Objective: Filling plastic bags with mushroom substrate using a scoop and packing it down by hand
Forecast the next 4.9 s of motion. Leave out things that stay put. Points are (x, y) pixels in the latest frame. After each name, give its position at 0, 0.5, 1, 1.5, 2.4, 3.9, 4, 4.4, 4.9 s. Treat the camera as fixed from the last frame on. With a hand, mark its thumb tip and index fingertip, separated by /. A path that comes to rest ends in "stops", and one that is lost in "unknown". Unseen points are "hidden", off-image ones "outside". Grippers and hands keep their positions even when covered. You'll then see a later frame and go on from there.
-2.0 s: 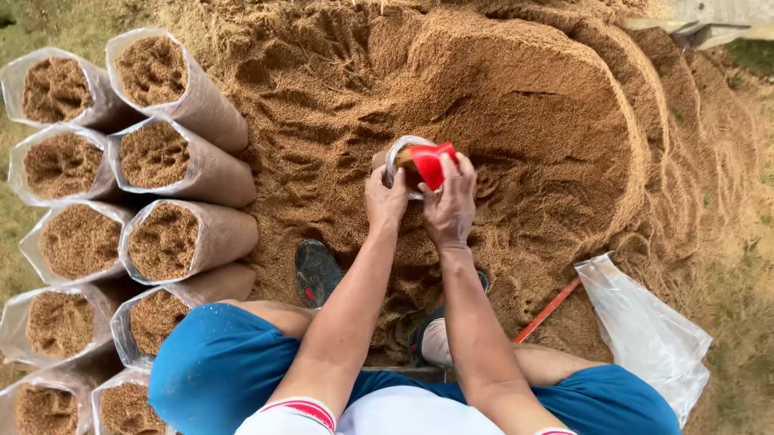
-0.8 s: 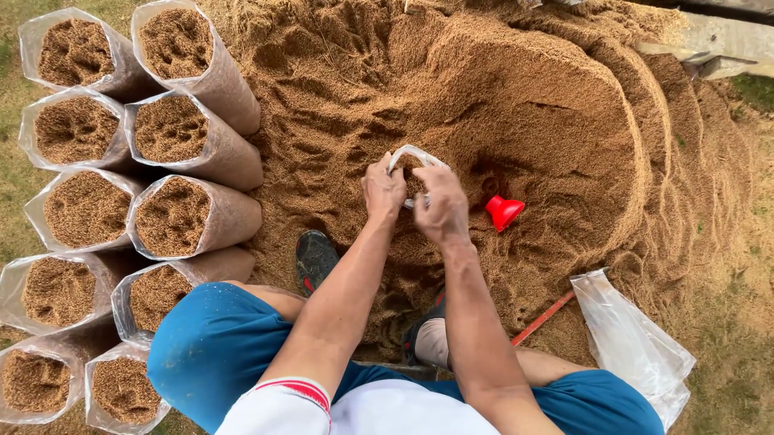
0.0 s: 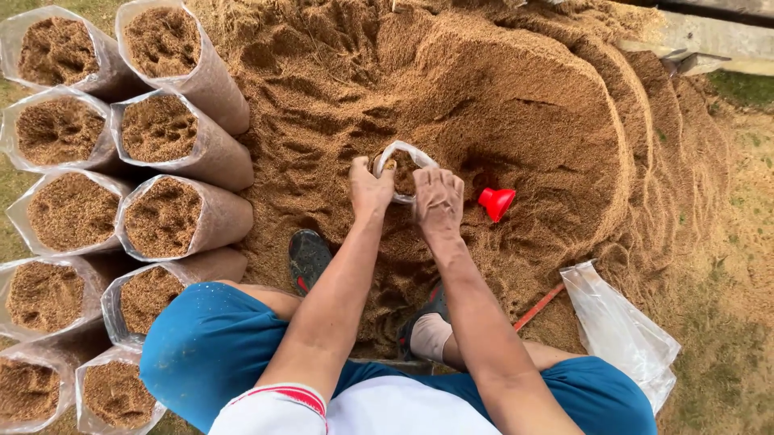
red plastic funnel scoop: (496, 203) (496, 203) (496, 203) (496, 203) (496, 203) (503, 181) (492, 177) (477, 180) (452, 157)
clear plastic bag of substrate: (405, 173) (408, 168) (402, 169) (405, 167) (409, 174) (413, 176) (417, 174) (418, 167) (416, 161)
left hand: (393, 171)/(376, 164) (389, 180)/(388, 181) (379, 178)/(382, 177) (382, 172)/(383, 166) (385, 173)/(383, 167) (410, 186)/(386, 178) (411, 188)/(388, 176) (409, 181)/(387, 163) (411, 173)/(390, 155)
right hand: (427, 187)/(421, 185) (408, 197)/(400, 190) (419, 195)/(402, 178) (404, 194)/(398, 187) (415, 200)/(409, 197) (518, 199)/(521, 192) (484, 190)/(489, 177) (462, 190)/(477, 183) (441, 172)/(460, 155)

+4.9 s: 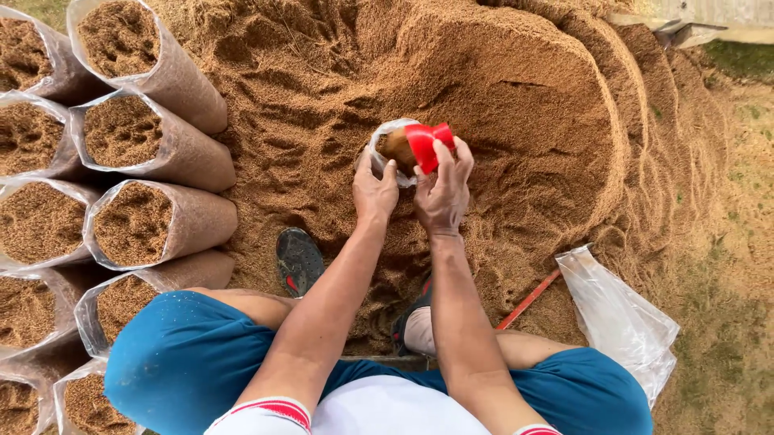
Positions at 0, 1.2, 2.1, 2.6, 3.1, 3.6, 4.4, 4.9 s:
red plastic funnel scoop: (427, 145) (478, 195) stops
clear plastic bag of substrate: (397, 151) (390, 165) (393, 153) (387, 161) stops
left hand: (391, 163)/(370, 146) (364, 173)/(362, 160) (365, 151)/(370, 155) (372, 168)/(351, 166) (360, 168)/(362, 165) (355, 164)/(359, 164) (363, 171)/(362, 172) (355, 161)/(355, 163)
right hand: (423, 161)/(441, 142) (419, 172)/(425, 156) (379, 179)/(377, 168) (396, 189)/(401, 176) (388, 191)/(382, 193) (411, 182)/(406, 180) (387, 181)/(380, 177) (394, 179)/(389, 176)

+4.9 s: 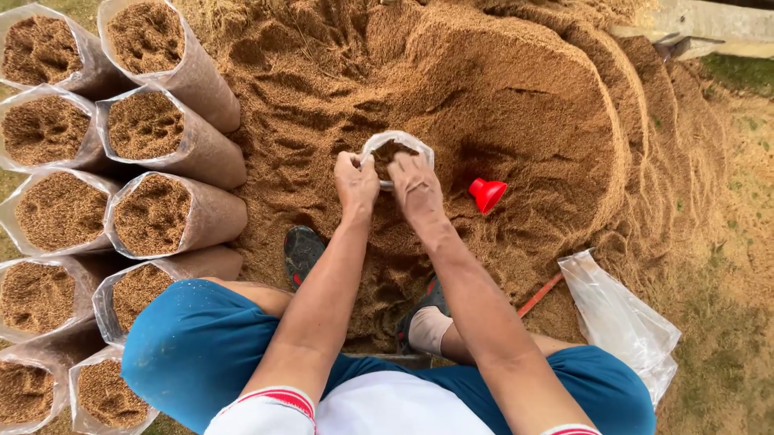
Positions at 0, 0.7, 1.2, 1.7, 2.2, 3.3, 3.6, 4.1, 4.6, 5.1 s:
red plastic funnel scoop: (487, 193) (487, 193) (473, 185) (565, 142) (504, 121) (451, 130) (474, 154) (481, 193) stops
left hand: (363, 158)/(363, 160) (384, 186)/(363, 177) (395, 175)/(362, 169) (397, 173)/(370, 167) (384, 168)/(363, 157) (383, 148)/(361, 140) (390, 171)/(359, 143) (381, 172)/(365, 146) (373, 154)/(370, 143) (375, 152)/(377, 146)
right hand: (400, 176)/(395, 174) (498, 168)/(502, 166) (482, 197)/(488, 185) (565, 164)/(587, 165) (491, 136)/(507, 128) (442, 153)/(470, 140) (472, 161)/(489, 167) (420, 161)/(421, 158) (430, 161)/(427, 155) (391, 192)/(389, 163)

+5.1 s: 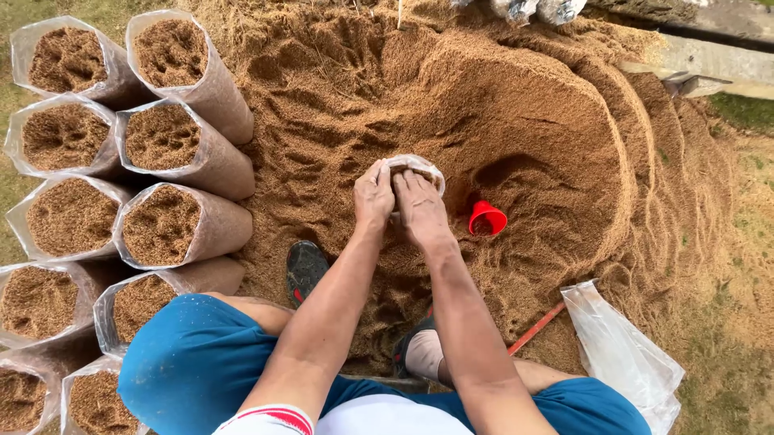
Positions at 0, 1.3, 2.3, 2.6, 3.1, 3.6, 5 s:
clear plastic bag of substrate: (410, 181) (404, 184) (409, 179) (405, 182) (408, 179) (416, 187) (415, 196)
left hand: (385, 173)/(386, 166) (384, 188)/(380, 192) (384, 179)/(381, 179) (386, 188)/(374, 192) (384, 187)/(382, 188) (392, 186)/(390, 187) (395, 182)/(392, 176)
right hand: (398, 214)/(397, 184) (415, 207)/(409, 207) (410, 207)/(401, 183) (417, 200)/(413, 198) (411, 206)/(403, 200) (408, 216)/(408, 202) (435, 191)/(443, 186)

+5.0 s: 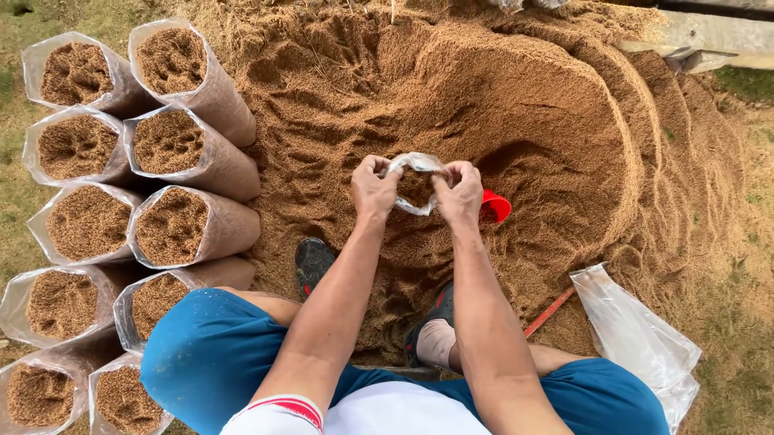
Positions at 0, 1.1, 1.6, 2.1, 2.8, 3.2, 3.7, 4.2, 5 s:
red plastic funnel scoop: (495, 207) (495, 207) (484, 195) (500, 101) (488, 143) (471, 134) (486, 147) (492, 203) (492, 203)
clear plastic bag of substrate: (416, 184) (408, 173) (410, 171) (410, 173) (414, 156) (417, 148) (411, 161) (411, 166) (413, 160)
left hand: (396, 171)/(392, 165) (385, 174)/(375, 160) (381, 174)/(375, 162) (384, 173)/(376, 161) (396, 163)/(371, 150) (398, 145)/(379, 139) (398, 160)/(377, 150) (387, 161)/(378, 153) (387, 170)/(385, 155)
right hand: (435, 177)/(443, 172) (485, 175)/(477, 155) (500, 194)/(497, 190) (531, 113)/(530, 94) (481, 154)/(488, 148) (460, 151)/(488, 131) (481, 161)/(505, 161) (447, 164)/(447, 169) (423, 199)/(397, 165)

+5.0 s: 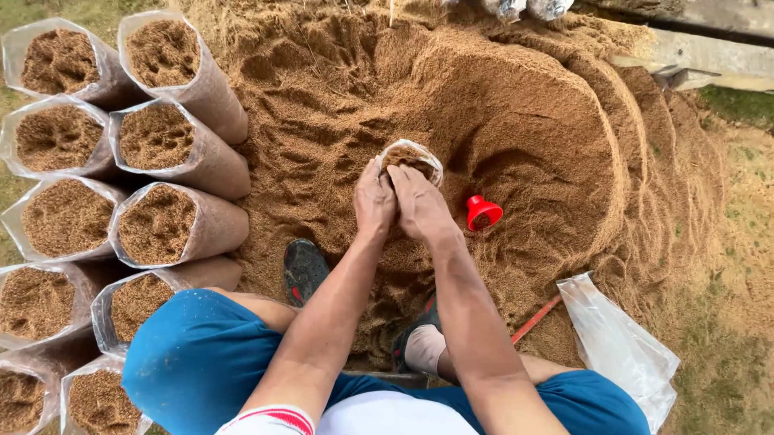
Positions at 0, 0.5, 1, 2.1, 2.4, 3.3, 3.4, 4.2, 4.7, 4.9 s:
left hand: (382, 178)/(381, 163) (380, 172)/(379, 160) (374, 177)/(373, 169) (376, 173)/(378, 166) (374, 177)/(376, 168) (384, 166)/(387, 172) (377, 166)/(381, 171) (388, 151)/(395, 150) (386, 161)/(381, 140) (385, 172)/(372, 154)
right hand: (417, 209)/(393, 174) (420, 197)/(413, 195) (391, 199)/(391, 196) (393, 199)/(394, 201) (405, 204)/(400, 204) (394, 217)/(396, 182) (393, 221)/(396, 185) (399, 217)/(397, 201) (384, 211)/(388, 191) (400, 208)/(399, 204)

